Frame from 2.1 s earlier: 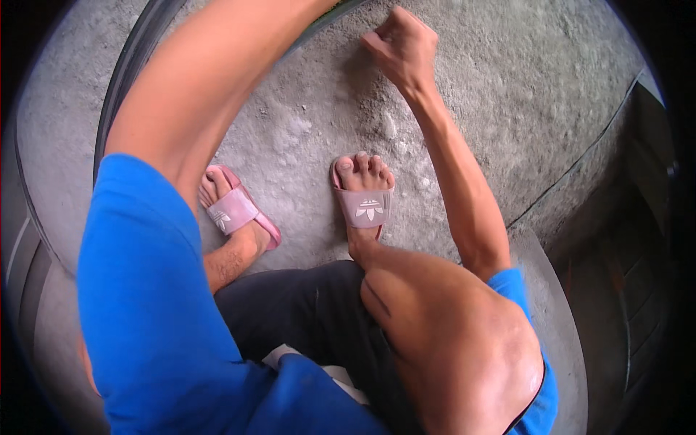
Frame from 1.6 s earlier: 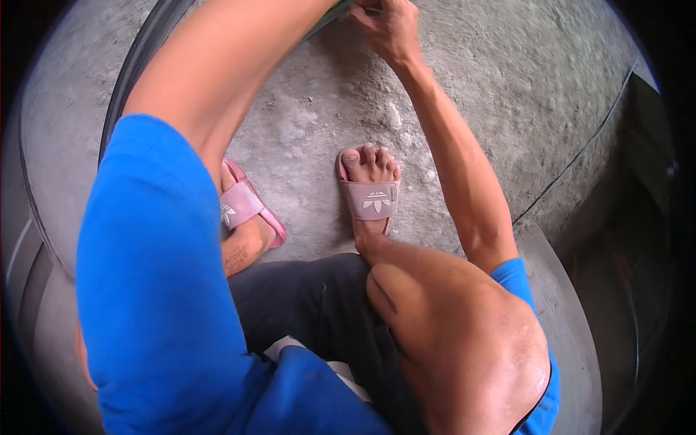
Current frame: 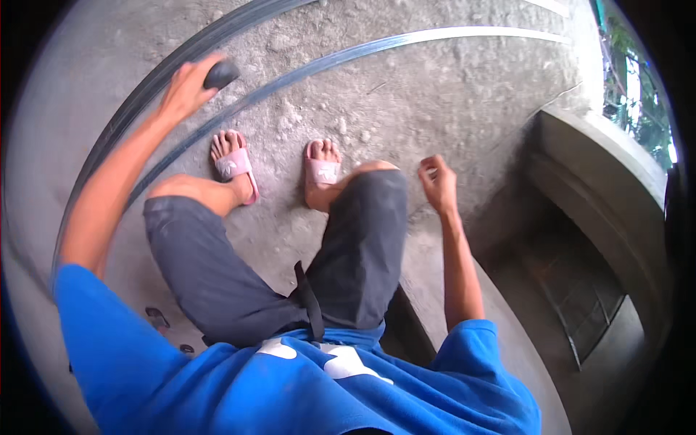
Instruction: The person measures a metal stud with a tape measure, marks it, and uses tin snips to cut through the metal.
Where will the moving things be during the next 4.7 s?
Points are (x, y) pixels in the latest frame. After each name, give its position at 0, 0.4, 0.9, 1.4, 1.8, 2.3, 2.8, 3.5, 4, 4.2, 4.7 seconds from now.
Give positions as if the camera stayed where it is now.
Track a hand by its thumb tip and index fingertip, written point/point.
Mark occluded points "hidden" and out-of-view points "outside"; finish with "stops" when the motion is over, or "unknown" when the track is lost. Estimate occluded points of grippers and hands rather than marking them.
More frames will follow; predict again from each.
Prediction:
black tape measure: (221, 74) (127, 275) (100, 350) (110, 330) (79, 315) (156, 362) (141, 402) (105, 407) (89, 404) (104, 411) (131, 415)
left hand: (212, 89)/(221, 56) (125, 289)/(109, 271) (93, 356)/(86, 349) (91, 331)/(95, 315) (85, 324)/(75, 314) (154, 361)/(145, 357) (144, 406)/(129, 411) (154, 385)/(150, 383) (164, 377)/(166, 373) (132, 359)/(133, 357) (99, 319)/(97, 317)
right hand: (421, 166)/(425, 161) (468, 285)/(470, 277) (162, 348)/(159, 328) (128, 315)/(129, 297) (189, 283)/(203, 260) (145, 318)/(147, 302) (116, 391)/(139, 383) (100, 405)/(105, 400) (93, 406)/(87, 390) (107, 408)/(95, 391) (109, 401)/(107, 399)

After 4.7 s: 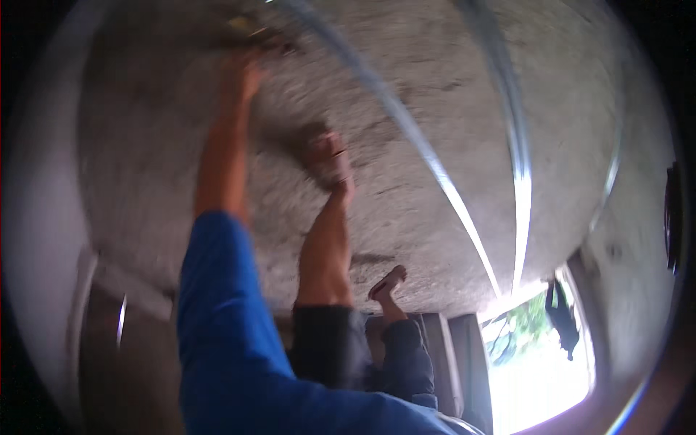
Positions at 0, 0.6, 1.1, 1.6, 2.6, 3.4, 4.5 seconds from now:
black tape measure: (457, 386) (378, 400) (457, 396) (470, 391) (480, 369) (486, 300) (490, 302)
yellow-handled tin snips: (256, 33) (503, 322) (536, 400) (487, 395) (490, 361) (483, 309) (484, 306)
long silver metal stud: (419, 141) (419, 141) (419, 141) (419, 141) (419, 141) (419, 141) (495, 291)
left hand: (260, 65)/(250, 47) (311, 216)/(305, 180) (524, 382)/(523, 373) (472, 386)/(469, 378) (481, 370)/(482, 366) (486, 299)/(488, 294) (490, 285)/(494, 283)
right hand: (464, 391)/(473, 382) (384, 404)/(381, 397) (456, 396)/(456, 380) (473, 388)/(466, 384) (483, 357)/(484, 354) (478, 305)/(481, 305) (496, 291)/(493, 288)

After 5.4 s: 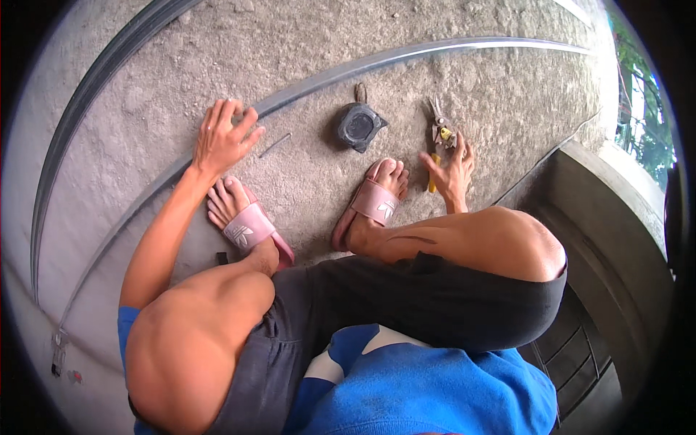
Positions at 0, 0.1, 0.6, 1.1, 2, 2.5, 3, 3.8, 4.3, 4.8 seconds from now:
yellow-handled tin snips: (439, 136) (439, 136) (444, 138) (446, 140) (449, 143) (443, 142) (396, 172) (379, 140) stops
long silver metal stud: (299, 90) (304, 86) (299, 98) (313, 92) (276, 108) (223, 138) (256, 99) (326, 76) (326, 88) (330, 88)
left hand: (259, 131)/(251, 116) (260, 125)/(253, 111) (264, 125)/(255, 105) (264, 129)/(256, 104) (252, 129)/(239, 109) (201, 165)/(189, 149) (220, 136)/(210, 122) (276, 109)/(267, 80) (280, 116)/(270, 91) (281, 122)/(271, 94)
right hand: (426, 156)/(462, 134) (418, 175)/(460, 142) (441, 175)/(466, 140) (446, 172)/(469, 149) (440, 170)/(460, 159) (440, 164)/(459, 159) (407, 199)/(410, 164) (377, 180)/(385, 139) (374, 176)/(383, 133) (381, 172)/(386, 134)

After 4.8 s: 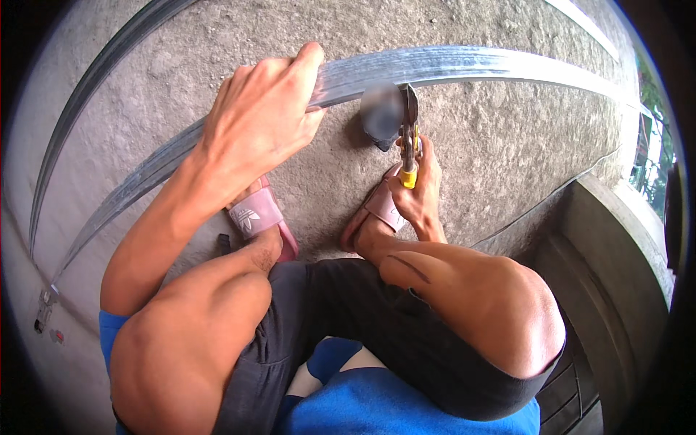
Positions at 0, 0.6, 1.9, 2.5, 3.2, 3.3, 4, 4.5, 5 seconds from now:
yellow-handled tin snips: (409, 137) (408, 134) (406, 147) (425, 140) (473, 128) (473, 126) (456, 127) (474, 128) (472, 129)
long silver metal stud: (364, 73) (361, 73) (365, 95) (377, 78) (400, 72) (401, 72) (387, 74) stops
left hand: (309, 100)/(303, 70) (306, 102)/(304, 71) (319, 120)/(316, 90) (323, 110)/(302, 85) (294, 119)/(278, 98) (294, 118)/(280, 97) (302, 119)/(286, 95) stops
right hand: (401, 174)/(411, 135) (393, 179)/(409, 138) (386, 182)/(396, 157) (401, 181)/(413, 149) (445, 168)/(455, 141) (447, 166)/(456, 139) (438, 164)/(449, 136) (449, 166)/(456, 140) (448, 160)/(455, 141)

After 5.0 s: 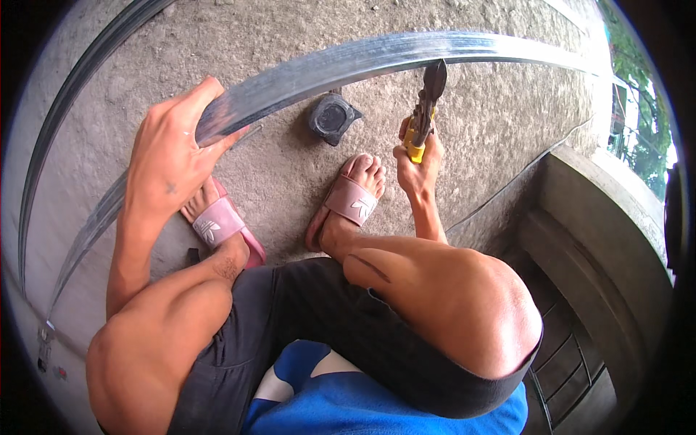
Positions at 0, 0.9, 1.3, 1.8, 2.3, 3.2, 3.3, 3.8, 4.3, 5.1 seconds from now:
yellow-handled tin snips: (424, 111) (411, 109) (407, 106) (407, 112) (415, 135) (369, 116) (370, 108) (376, 116) (375, 123) (382, 122)
long silver metal stud: (315, 70) (315, 65) (316, 63) (311, 50) (314, 69) (265, 56) (267, 64) (284, 86) (284, 92) (284, 92)
left hand: (237, 127)/(218, 108) (235, 122)/(216, 106) (234, 118)/(214, 105) (241, 109)/(209, 95) (245, 124)/(235, 106) (211, 96)/(208, 69) (217, 103)/(214, 78) (233, 119)/(230, 100) (231, 122)/(233, 106) (231, 120)/(234, 105)
right hand: (402, 146)/(407, 126) (391, 148)/(399, 133) (383, 135)/(387, 138) (386, 159)/(396, 148) (396, 178)/(403, 168) (368, 160)/(377, 152) (368, 159)/(379, 151) (374, 166)/(387, 163) (377, 168)/(386, 169) (383, 169)/(393, 167)

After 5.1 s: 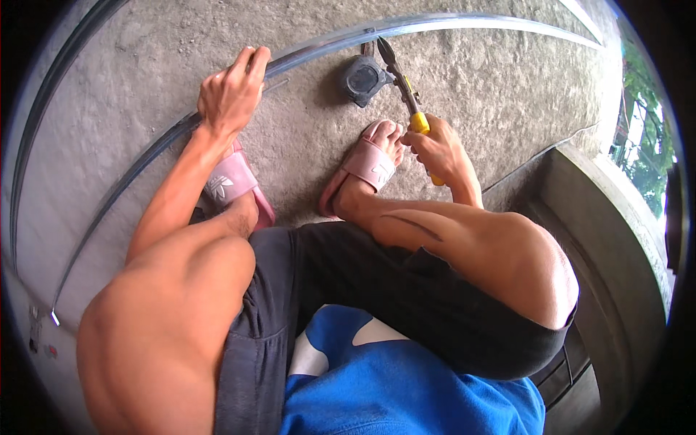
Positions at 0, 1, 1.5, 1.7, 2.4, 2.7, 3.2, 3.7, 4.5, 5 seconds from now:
yellow-handled tin snips: (407, 91) (390, 85) (421, 107) (437, 104) (505, 145) (505, 145) (389, 103) (428, 142) hidden hidden
long silver metal stud: (315, 48) (320, 46) (321, 23) (326, 27) outside hidden hidden hidden hidden hidden
left hand: (253, 72)/(261, 55) (276, 78)/(257, 57) (275, 68)/(257, 51) (268, 74)/(259, 53) (102, 133)/(65, 125) unknown
right hand: (406, 136)/(414, 135) (386, 124)/(397, 127) (415, 146)/(428, 143) (422, 145)/(436, 141) outside unknown

